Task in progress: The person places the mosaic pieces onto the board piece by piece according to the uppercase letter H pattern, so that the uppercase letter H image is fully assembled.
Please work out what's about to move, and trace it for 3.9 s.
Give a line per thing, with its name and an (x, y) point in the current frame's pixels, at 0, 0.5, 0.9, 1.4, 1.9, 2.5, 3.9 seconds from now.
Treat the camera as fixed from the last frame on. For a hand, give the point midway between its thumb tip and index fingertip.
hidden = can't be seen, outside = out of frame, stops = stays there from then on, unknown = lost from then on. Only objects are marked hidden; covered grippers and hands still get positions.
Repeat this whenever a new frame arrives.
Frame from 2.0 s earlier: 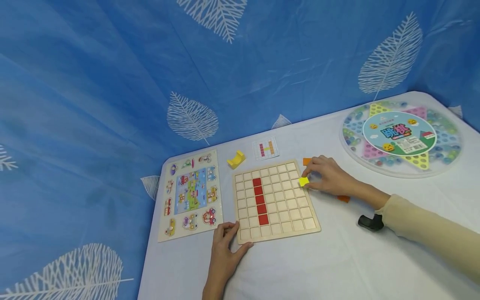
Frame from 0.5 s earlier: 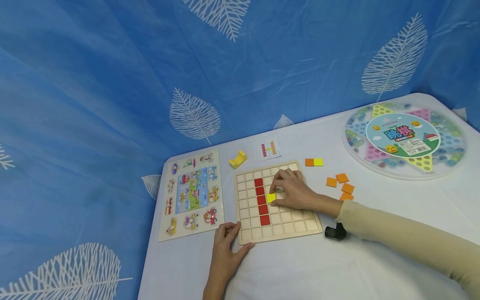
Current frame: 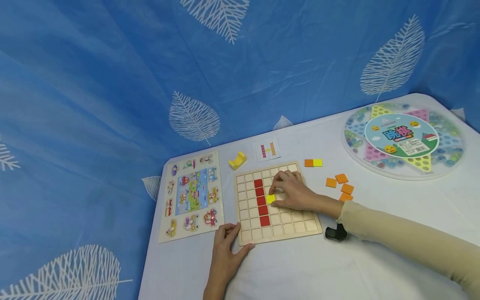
yellow square tile: (317, 163) (317, 163) (317, 163) (318, 162) (318, 163) (313, 164) (280, 196)
right hand: (273, 202) (291, 181) (318, 163) (321, 164) (321, 164) (315, 166) (281, 200)

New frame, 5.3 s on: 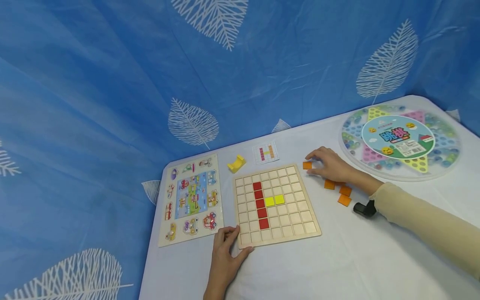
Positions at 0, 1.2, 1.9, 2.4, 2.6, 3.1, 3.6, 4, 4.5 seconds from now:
orange square tile: (307, 165) hidden (297, 171) (284, 179) stops

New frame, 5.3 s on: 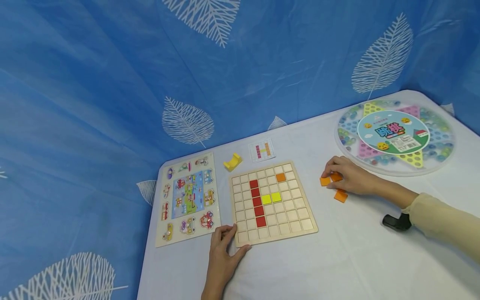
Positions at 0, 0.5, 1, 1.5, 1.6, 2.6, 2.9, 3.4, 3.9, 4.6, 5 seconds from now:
orange square tile: (325, 181) (324, 180) (294, 180) (283, 184) stops
right hand: (328, 185) (326, 184) (296, 183) (285, 187) (285, 187) (285, 188) (284, 189) (313, 180) (334, 179) (329, 181) (329, 181)

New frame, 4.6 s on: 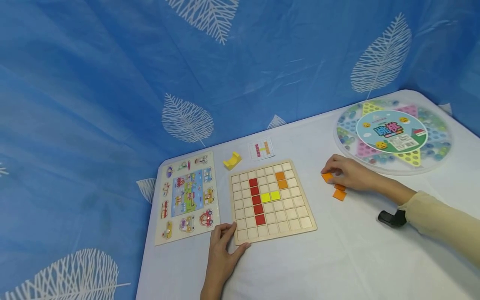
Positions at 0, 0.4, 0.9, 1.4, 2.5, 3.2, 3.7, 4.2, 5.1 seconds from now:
orange square tile: (328, 177) (328, 177) (320, 178) (288, 190) (285, 192) stops
right hand: (328, 179) (328, 180) (320, 182) (288, 193) (284, 197) (321, 184) (341, 183) stops

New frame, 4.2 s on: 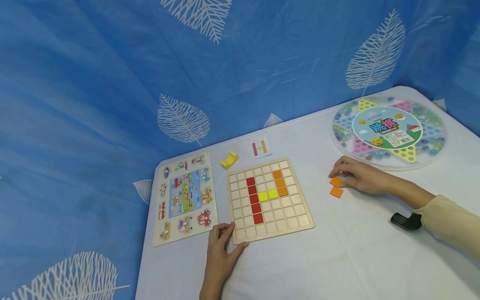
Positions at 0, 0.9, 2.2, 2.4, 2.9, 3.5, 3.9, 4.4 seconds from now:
orange square tile: (336, 182) (334, 180) (285, 198) stops
right hand: (336, 183) (336, 182) (287, 202) (287, 203) (287, 205) (321, 192) (336, 196) (337, 193)

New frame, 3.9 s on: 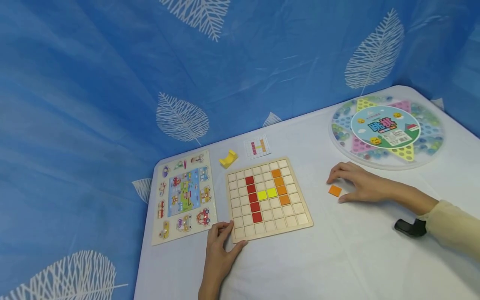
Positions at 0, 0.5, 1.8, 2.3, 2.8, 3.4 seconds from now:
orange square tile: (335, 191) (334, 190) (327, 192) (325, 208) (312, 207) (288, 209)
right hand: (335, 195) (335, 192) (330, 193) (322, 208) (316, 210) (293, 212)

